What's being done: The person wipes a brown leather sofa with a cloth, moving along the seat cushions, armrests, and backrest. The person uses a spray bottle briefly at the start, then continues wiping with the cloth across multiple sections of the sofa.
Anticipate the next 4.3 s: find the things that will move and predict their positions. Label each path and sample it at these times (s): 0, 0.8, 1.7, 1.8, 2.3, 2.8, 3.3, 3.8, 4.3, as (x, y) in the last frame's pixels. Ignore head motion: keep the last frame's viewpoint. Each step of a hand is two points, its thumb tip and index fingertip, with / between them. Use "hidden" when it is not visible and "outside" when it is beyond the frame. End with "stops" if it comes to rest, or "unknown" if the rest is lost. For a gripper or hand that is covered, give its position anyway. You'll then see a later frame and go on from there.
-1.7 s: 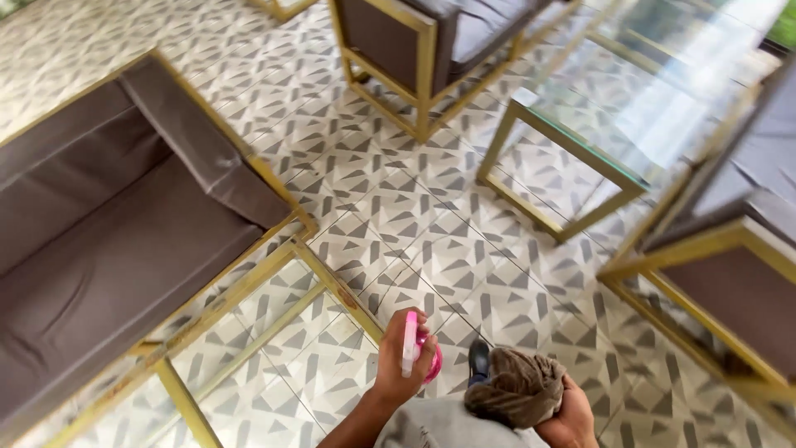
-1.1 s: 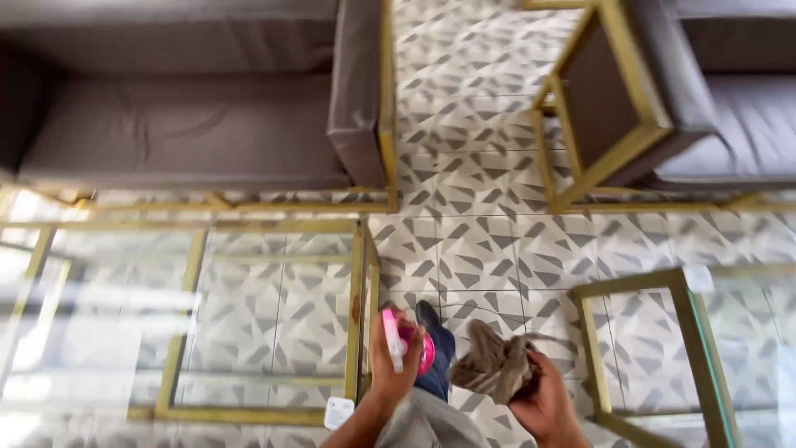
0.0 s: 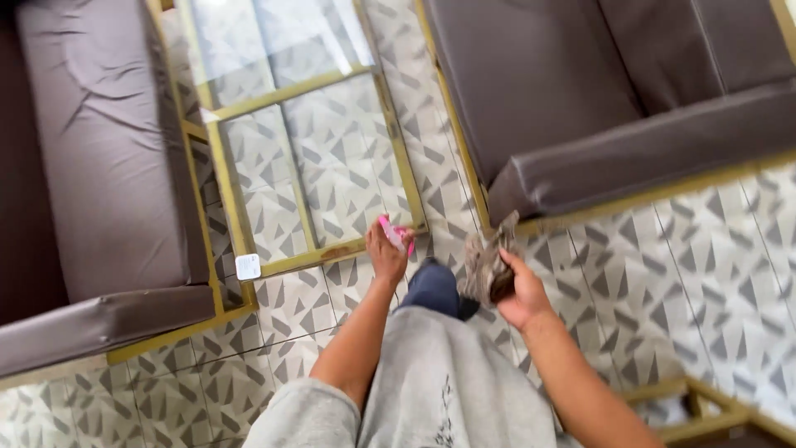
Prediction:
pink spray bottle: (398, 236) (399, 189) (406, 200) stops
brown cloth: (490, 263) (535, 175) (581, 119) (572, 153) (581, 155) (655, 110) (652, 178) (616, 167) (612, 124)
left hand: (416, 230)/(387, 216) (412, 187)/(384, 185) (483, 201)/(474, 201) (505, 187)/(497, 183) (564, 197)/(555, 180) (575, 121)/(590, 101) (590, 189)/(589, 182) (604, 217)/(601, 177) (580, 147)/(573, 130)
right hand: (500, 248)/(485, 249) (546, 170)/(535, 169) (566, 154)/(582, 128) (559, 197)/(555, 163) (583, 192)/(584, 177) (701, 74)/(705, 59) (689, 147)/(693, 146) (677, 182)/(660, 167) (643, 140)/(642, 128)

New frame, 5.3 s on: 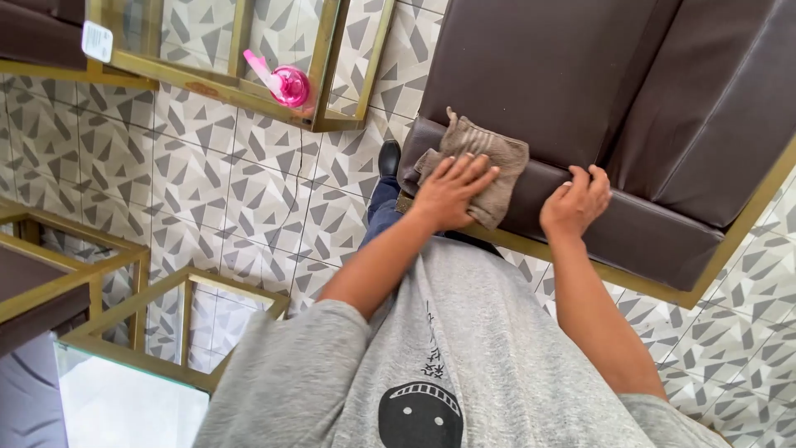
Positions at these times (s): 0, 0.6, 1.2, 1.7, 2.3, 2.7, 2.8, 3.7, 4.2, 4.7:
brown cloth: (474, 169) (446, 161) (423, 160) (450, 165) (486, 176) (453, 163) (511, 197) (566, 200) (661, 241) (669, 242)
left hand: (473, 219)/(495, 172) (447, 200)/(471, 160) (443, 195)/(455, 152) (455, 204)/(480, 162) (481, 225)/(510, 188) (469, 207)/(490, 178) (493, 233)/(528, 225) (551, 235)/(583, 217) (635, 273)/(672, 257) (642, 281)/(680, 266)
right hand: (570, 188)/(571, 172) (552, 174)/(560, 167) (570, 192)/(584, 172) (584, 212)/(601, 188) (583, 223)/(602, 197) (579, 228)/(600, 203) (573, 235)/(598, 208) (673, 276)/(682, 261) (700, 286)/(705, 269) (724, 295)/(731, 270)

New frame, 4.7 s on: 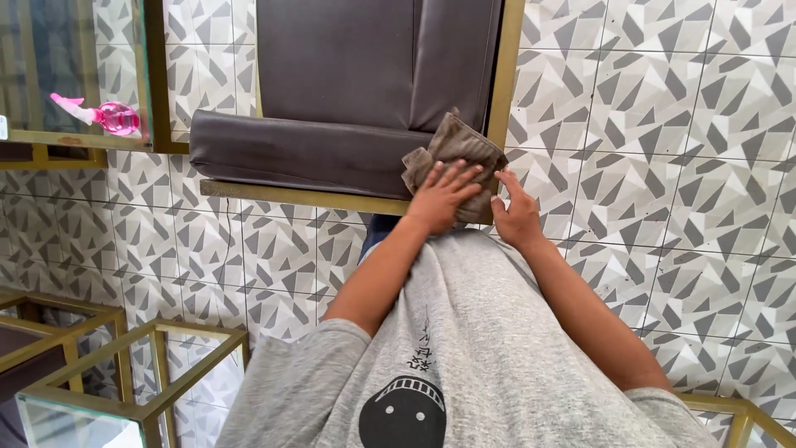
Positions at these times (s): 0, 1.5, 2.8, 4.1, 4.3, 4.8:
brown cloth: (455, 165) (392, 154) (429, 153) (235, 127) (270, 124) (230, 114)
left hand: (445, 209)/(475, 186) (416, 201)/(435, 173) (285, 193)/(290, 149) (211, 162)/(225, 135) (193, 160)/(211, 132) (200, 147)/(208, 126)
right hand: (499, 198)/(497, 173) (485, 173)/(485, 156) (394, 179)/(407, 149) (236, 161)/(231, 126) (283, 160)/(278, 124) (246, 157)/(224, 126)

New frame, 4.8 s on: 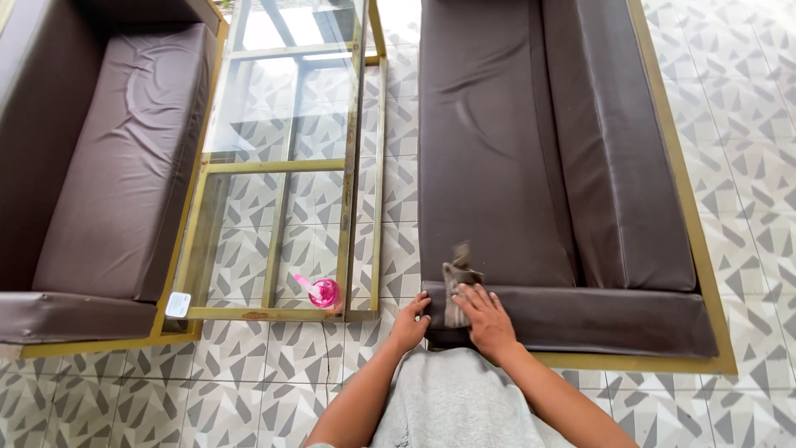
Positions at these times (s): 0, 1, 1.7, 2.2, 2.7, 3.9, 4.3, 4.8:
brown cloth: (460, 286) (455, 301) (494, 279) (445, 274) (430, 299) (431, 298) (415, 292) (416, 284)
left hand: (426, 317)/(430, 297) (422, 325)/(428, 305) (418, 310)/(420, 304) (406, 304)/(405, 298) (421, 293)/(416, 300) (422, 294)/(429, 301) (417, 284)/(429, 290) (417, 267)/(432, 281)
right hand: (473, 323)/(455, 297) (488, 326)/(458, 305) (490, 308)/(487, 286) (455, 307)/(440, 290) (440, 302)/(441, 286) (460, 282)/(459, 278) stops

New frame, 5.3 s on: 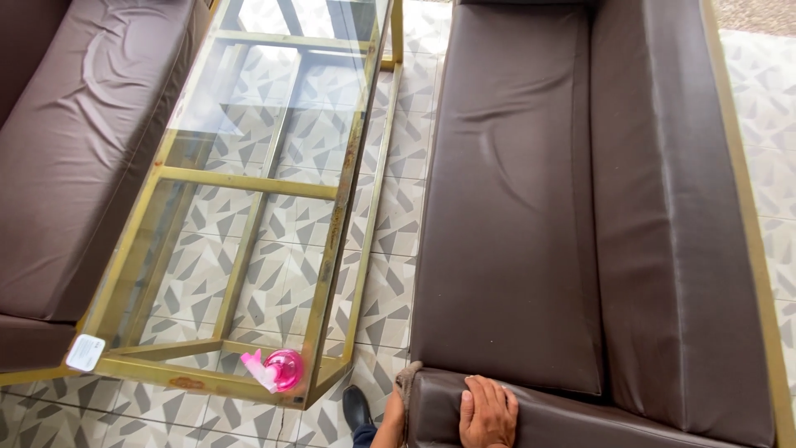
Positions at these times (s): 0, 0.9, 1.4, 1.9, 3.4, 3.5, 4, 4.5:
left hand: (415, 360)/(421, 370) (409, 377)/(417, 386) (409, 391)/(414, 389) unknown

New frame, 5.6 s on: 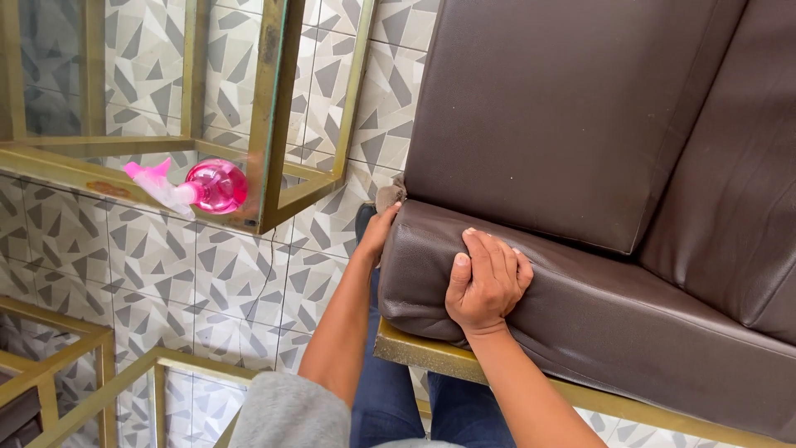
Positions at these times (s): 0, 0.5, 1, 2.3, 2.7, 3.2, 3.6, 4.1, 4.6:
brown cloth: (391, 197) (404, 198) (474, 223) (501, 228) (526, 234) (538, 240) (553, 238) (546, 237) (589, 246)
left hand: (407, 204)/(407, 215) (399, 214)/(407, 211) (473, 237)/(463, 238) (519, 244)/(481, 231) (545, 253)/(503, 242) (557, 260)/(522, 249) (565, 250)/(522, 243) (559, 258)/(520, 244) (617, 270)/(557, 254)
right hand: (463, 257)/(465, 237) (614, 330)/(641, 316) (612, 333)/(639, 322) (553, 332)/(598, 337) (554, 335)/(599, 337) (554, 340)/(599, 341) (554, 338)/(600, 340) stops

